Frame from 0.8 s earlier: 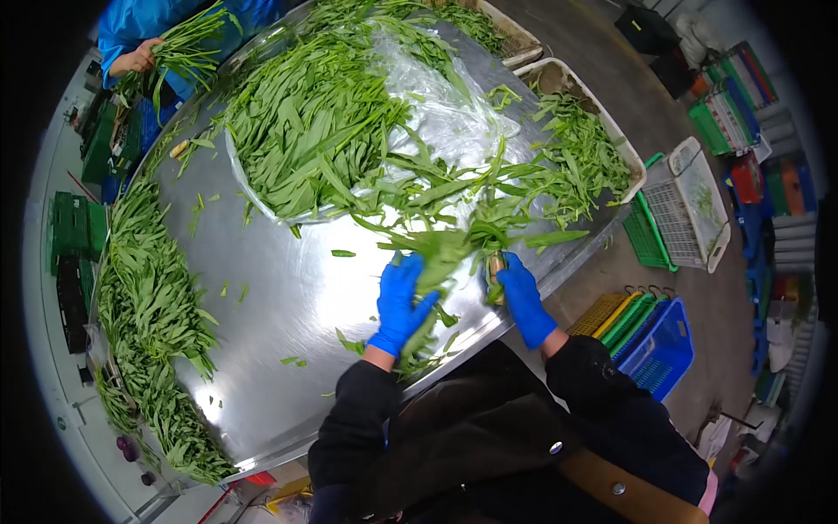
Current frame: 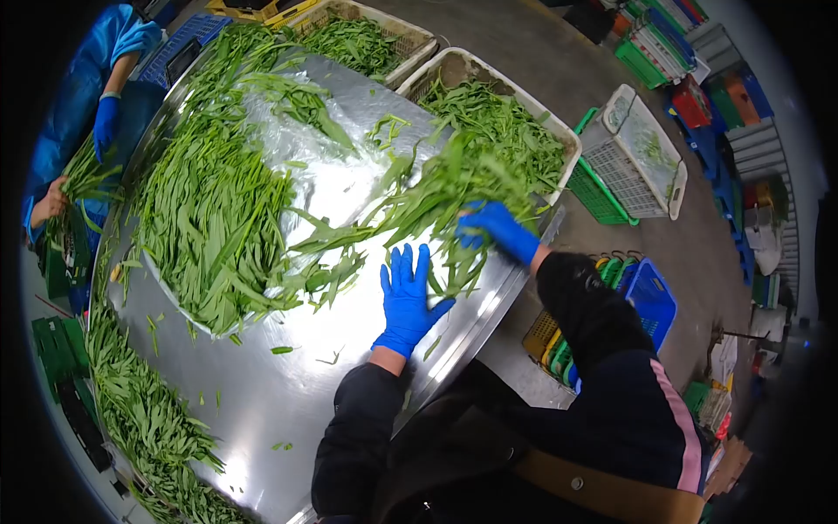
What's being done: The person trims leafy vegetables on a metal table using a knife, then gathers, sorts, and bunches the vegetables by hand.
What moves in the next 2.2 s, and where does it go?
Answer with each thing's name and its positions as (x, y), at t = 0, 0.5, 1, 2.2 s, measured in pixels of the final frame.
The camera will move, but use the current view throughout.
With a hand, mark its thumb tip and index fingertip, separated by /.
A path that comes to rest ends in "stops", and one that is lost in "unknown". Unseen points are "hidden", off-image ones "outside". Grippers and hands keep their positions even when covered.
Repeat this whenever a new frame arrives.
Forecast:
small wooden-handled knife: (438, 235) (449, 178) (433, 194) (434, 199)
loose green leaf trimmings: (452, 190) (448, 144) (427, 149) (427, 149)
bunch of leafy green stems: (251, 229) (251, 229) (262, 222) (256, 211)
left hand: (450, 301)/(422, 252) (269, 233)/(246, 207) (269, 228)/(254, 206) (275, 213)/(241, 174)
right hand: (463, 218)/(458, 220) (446, 178)/(441, 178) (426, 200)/(427, 190) (424, 205)/(426, 191)

